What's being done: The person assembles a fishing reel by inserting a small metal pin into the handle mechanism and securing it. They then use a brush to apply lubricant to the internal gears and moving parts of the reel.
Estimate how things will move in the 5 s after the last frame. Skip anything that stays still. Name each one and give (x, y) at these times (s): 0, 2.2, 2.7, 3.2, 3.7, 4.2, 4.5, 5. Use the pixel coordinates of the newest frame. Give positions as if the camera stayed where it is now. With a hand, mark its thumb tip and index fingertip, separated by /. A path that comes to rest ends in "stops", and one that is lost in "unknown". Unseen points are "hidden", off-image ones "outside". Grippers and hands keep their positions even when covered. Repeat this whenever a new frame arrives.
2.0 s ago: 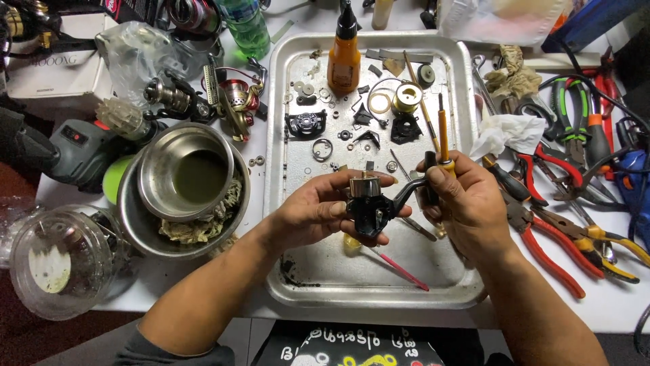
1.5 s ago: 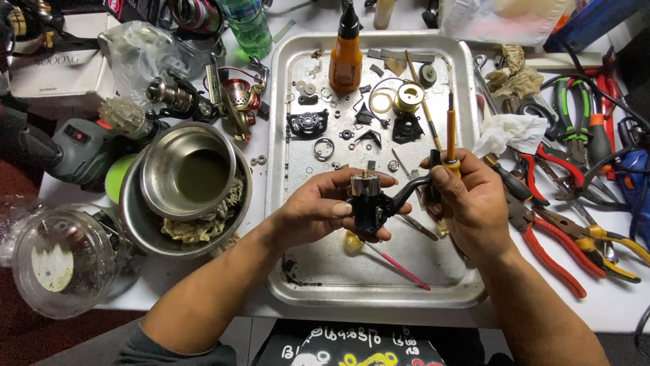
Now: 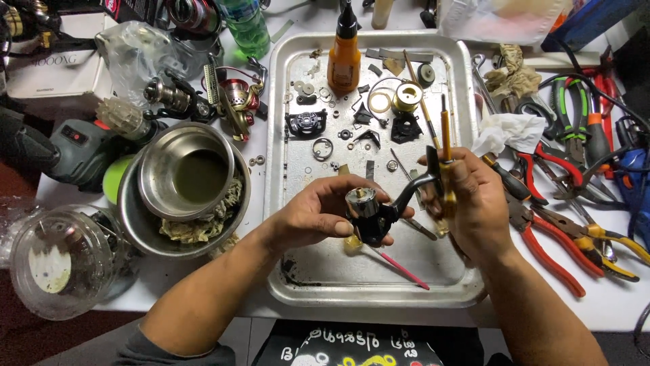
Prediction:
black fishing reel body: (371, 219) (366, 180) (373, 193) (383, 203) (385, 204) (377, 193) (371, 192) (368, 186)
yellow-handled screwdriver: (448, 169) (433, 199) stops
left hand: (349, 231)/(389, 194) (372, 208)/(372, 163) (369, 225)/(365, 181) (364, 205)/(378, 184) (368, 219)/(382, 186) (366, 214)/(382, 171) (374, 216)/(378, 174) (371, 209)/(373, 168)

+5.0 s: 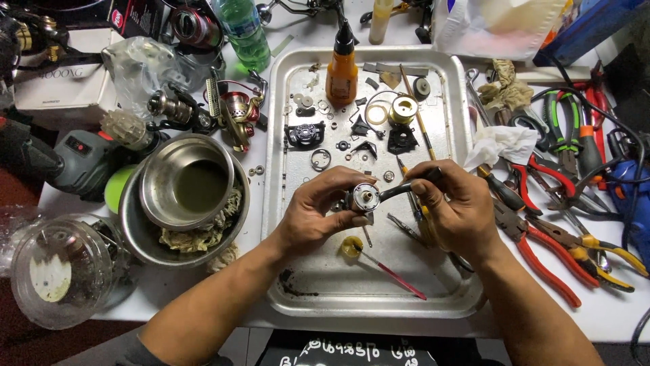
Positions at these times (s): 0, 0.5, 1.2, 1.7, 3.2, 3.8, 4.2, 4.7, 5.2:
black fishing reel body: (366, 199) (365, 196) (371, 201) (374, 205) (369, 209) (364, 209) (328, 160) (322, 153) (330, 157)
left hand: (368, 221)/(370, 181) (365, 218)/(367, 181) (347, 194)/(367, 172) (357, 210)/(367, 179) (345, 200)/(362, 181) (355, 187)/(365, 181) (300, 154)/(311, 142) (296, 151)/(305, 138) (304, 158)/(309, 143)
right hand: (414, 177)/(408, 172) (415, 180)/(407, 182) (425, 167)/(412, 184) (425, 171)/(415, 185) (421, 174)/(411, 183) (419, 178)/(408, 191) (437, 158)/(434, 156) (456, 147)/(454, 148) (456, 154)/(447, 145)

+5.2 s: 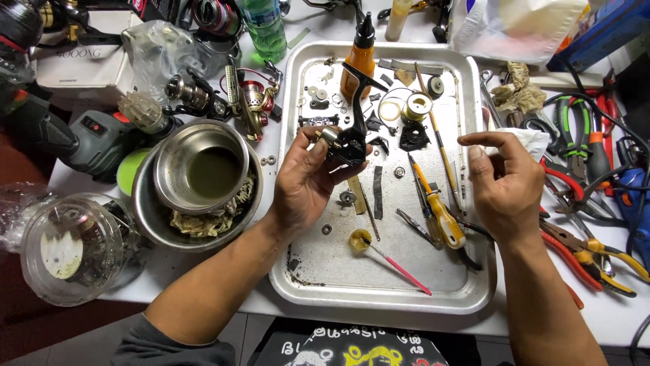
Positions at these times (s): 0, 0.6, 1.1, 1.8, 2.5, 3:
black fishing reel body: (347, 146) (381, 194) (405, 223) (378, 165) (383, 174) (391, 191)
small pink-handled brush: (400, 270) (400, 270) (400, 270) (400, 270) (459, 235) (477, 205)
left hand: (322, 146)/(327, 132) (362, 180)/(370, 176) (383, 223)/(381, 214) (357, 172)/(350, 157) (368, 187)/(356, 169) (381, 203)/(369, 184)
right hand: (473, 150)/(463, 141) (445, 167)/(431, 162) (450, 166)/(430, 172) (402, 247)/(403, 236) (455, 213)/(454, 201) (456, 206)/(439, 198)

